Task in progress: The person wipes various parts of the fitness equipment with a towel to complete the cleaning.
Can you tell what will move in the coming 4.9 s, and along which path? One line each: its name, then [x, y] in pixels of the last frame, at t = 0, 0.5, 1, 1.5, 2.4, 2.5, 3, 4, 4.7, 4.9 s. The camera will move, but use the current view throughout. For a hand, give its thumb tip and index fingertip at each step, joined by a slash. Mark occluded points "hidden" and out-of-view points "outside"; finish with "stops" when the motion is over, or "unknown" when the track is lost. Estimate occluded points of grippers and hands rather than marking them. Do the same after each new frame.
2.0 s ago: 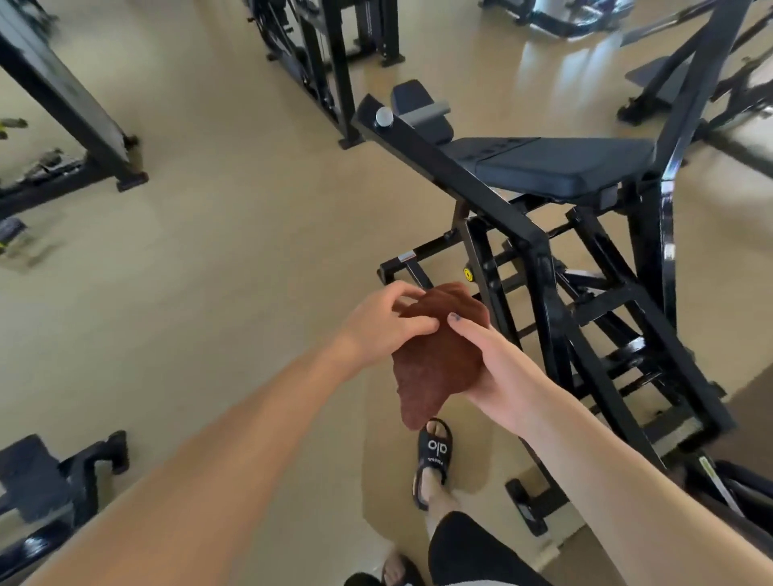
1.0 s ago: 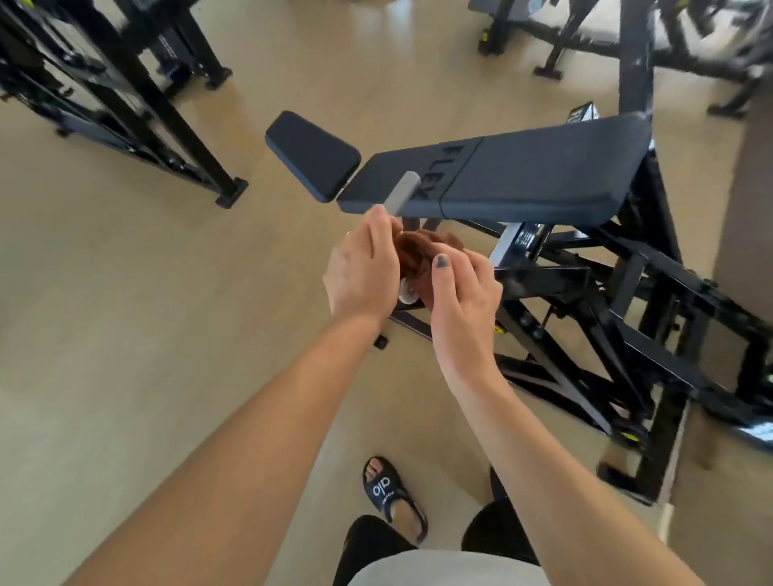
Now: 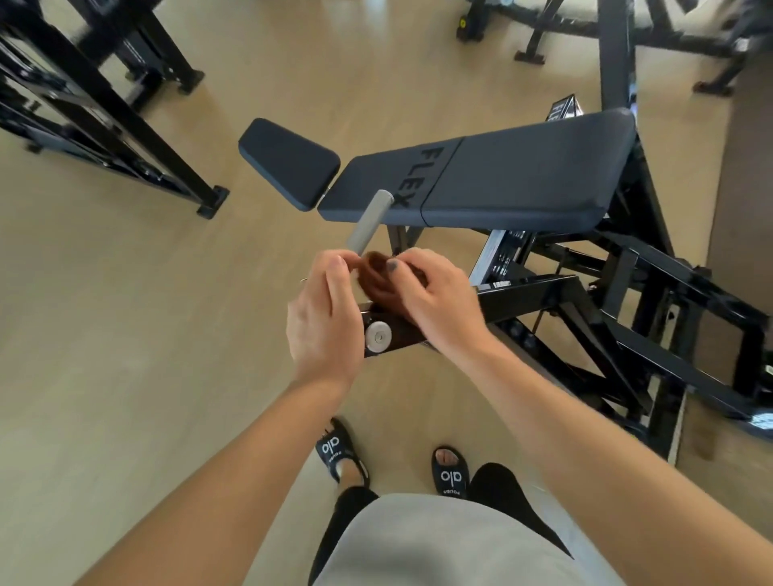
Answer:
brown towel: [382, 280] [371, 289] [396, 294] [426, 301] [489, 294] [494, 292] [496, 284] [512, 276] [548, 263] [542, 263]
left hand: [329, 263]/[360, 265] [336, 264]/[363, 269] [334, 266]/[366, 277] [344, 267]/[374, 278] [350, 274]/[383, 292] [350, 275]/[382, 292] [367, 278]/[386, 292] [487, 270]/[466, 291] [482, 278]/[469, 285] [488, 275]/[470, 287]
right hand: [397, 262]/[392, 278] [384, 267]/[370, 284] [405, 302]/[395, 295] [425, 301]/[432, 293] [486, 303]/[496, 298] [495, 297]/[506, 296] [501, 290]/[513, 283] [513, 277]/[518, 269] [556, 260]/[559, 256] [544, 260]/[552, 254]

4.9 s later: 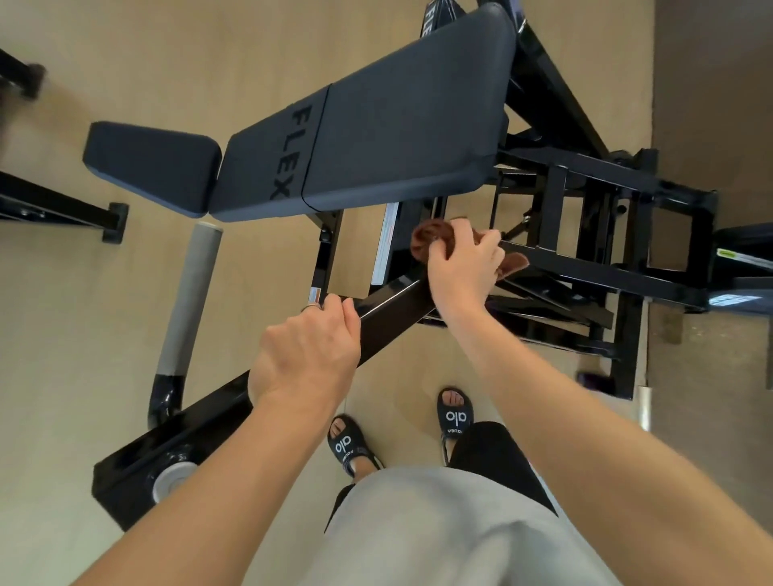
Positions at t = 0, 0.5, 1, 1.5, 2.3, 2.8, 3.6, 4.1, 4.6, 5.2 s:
brown towel: [437, 240] [449, 232] [458, 236] [493, 231] [490, 226] [540, 250] [591, 296] [573, 291] [606, 300] [618, 308]
left hand: [351, 302]/[336, 321] [343, 321]/[333, 314] [448, 258]/[437, 269] [466, 255]/[448, 263] [461, 255]/[441, 256] [535, 265]/[512, 258] [572, 278]/[546, 268] stops
right hand: [437, 238]/[448, 225] [456, 228]/[467, 219] [463, 241]/[473, 232] [494, 237]/[503, 233] [498, 223]/[501, 221] [544, 255]/[540, 251] [599, 302]/[595, 286] [577, 298]/[575, 284] [609, 302]/[614, 296] [621, 311]/[626, 308]

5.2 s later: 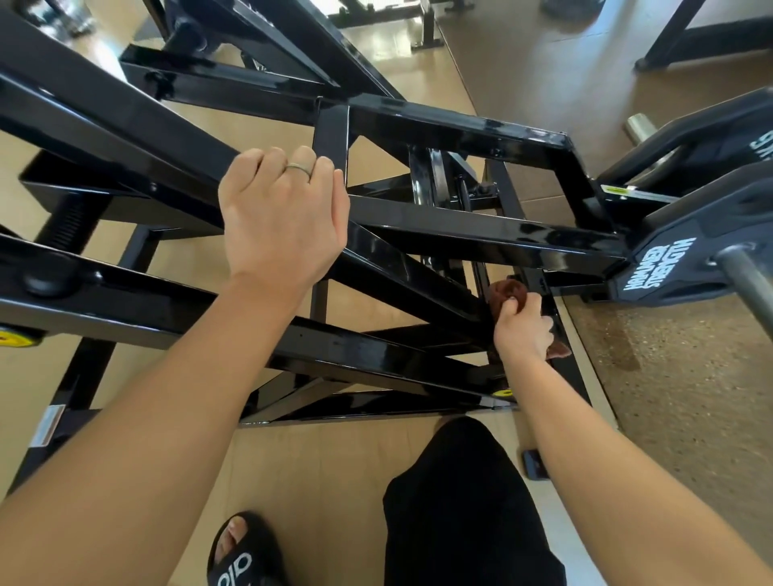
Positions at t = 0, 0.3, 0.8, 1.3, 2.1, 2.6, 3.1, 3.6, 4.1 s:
brown towel: [512, 302] [428, 268] [502, 299] [474, 282] [368, 276] [434, 344] [454, 353] [418, 341] [371, 335]
left hand: [330, 158]/[299, 181] [333, 162]/[299, 183] [334, 165]/[306, 185] [336, 165]/[306, 184] [334, 165]/[305, 188] [339, 176]/[308, 163] [322, 319]/[292, 322] [324, 316]/[297, 316] [323, 315]/[297, 313]
right hand: [517, 300]/[526, 301] [434, 276]/[438, 275] [512, 295]/[522, 298] [482, 286]/[487, 283] [361, 300]/[370, 277] [440, 347]/[446, 335] [459, 362]/[467, 349] [426, 351]/[430, 339] [370, 348]/[375, 330]

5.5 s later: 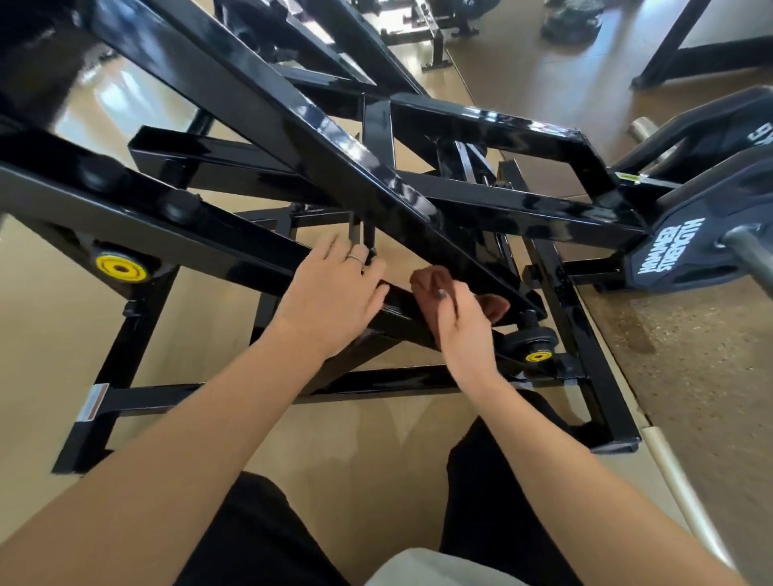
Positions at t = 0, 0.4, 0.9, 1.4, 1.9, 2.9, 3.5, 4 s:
brown towel: [440, 297] [346, 260] [341, 264] [394, 292] [312, 270] [53, 110] outside outside
left hand: [384, 279]/[367, 262] [300, 228]/[272, 241] [150, 202]/[132, 166] [153, 194]/[133, 168] [130, 201]/[122, 153] outside outside outside
right hand: [445, 297]/[438, 289] [328, 264]/[326, 250] [332, 259]/[334, 248] [389, 293]/[394, 278] [296, 288]/[310, 263] [39, 73]/[68, 80] outside outside

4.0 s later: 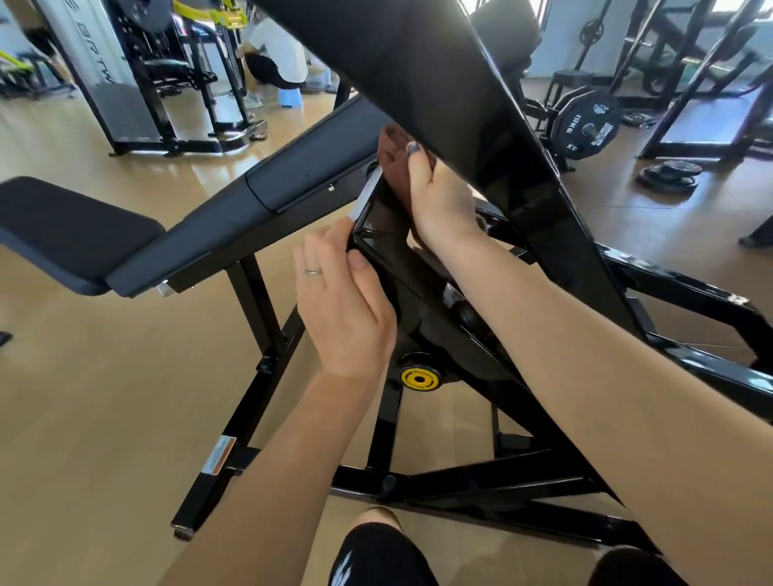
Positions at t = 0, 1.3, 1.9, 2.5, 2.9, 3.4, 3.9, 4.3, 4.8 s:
brown towel: [399, 161] [531, 388] [647, 486] [678, 514] [754, 567] outside outside [766, 514] outside
left hand: [341, 249]/[346, 220] [404, 291]/[333, 246] [631, 438]/[584, 423] [638, 446]/[576, 421] outside/[741, 500] [772, 563]/[741, 541] [738, 569]/[723, 533] [750, 567]/[727, 527] [756, 573]/[725, 529]
right hand: [421, 159]/[415, 165] [473, 418]/[477, 372] [603, 495]/[620, 468] [673, 529]/[672, 502] [737, 575]/[717, 539] outside [772, 551]/[759, 536] [754, 525]/[742, 510] [766, 530]/[747, 515]

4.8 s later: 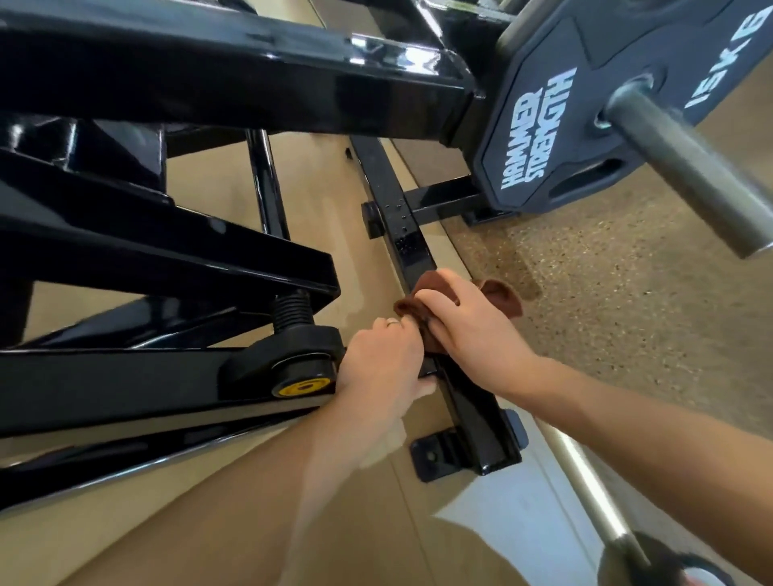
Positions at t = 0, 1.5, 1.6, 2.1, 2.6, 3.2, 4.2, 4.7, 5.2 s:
brown towel: [441, 300] [344, 175] [351, 177] [421, 277] [466, 375] [417, 346] [290, 470] [166, 486] [156, 415]
left hand: [435, 368]/[404, 329] [423, 392]/[404, 354] [427, 382]/[406, 350] [430, 383]/[402, 356] [318, 450]/[355, 403] [307, 416]/[283, 395] [283, 438]/[284, 405] [165, 450]/[150, 438] [133, 411]/[117, 374]
right hand: [427, 315]/[419, 302] [345, 171]/[349, 167] [354, 173]/[356, 168] [410, 283]/[402, 270] [444, 390]/[447, 373] [412, 336]/[417, 317] [312, 438]/[301, 425] [170, 444]/[180, 421] [182, 433]/[179, 396]

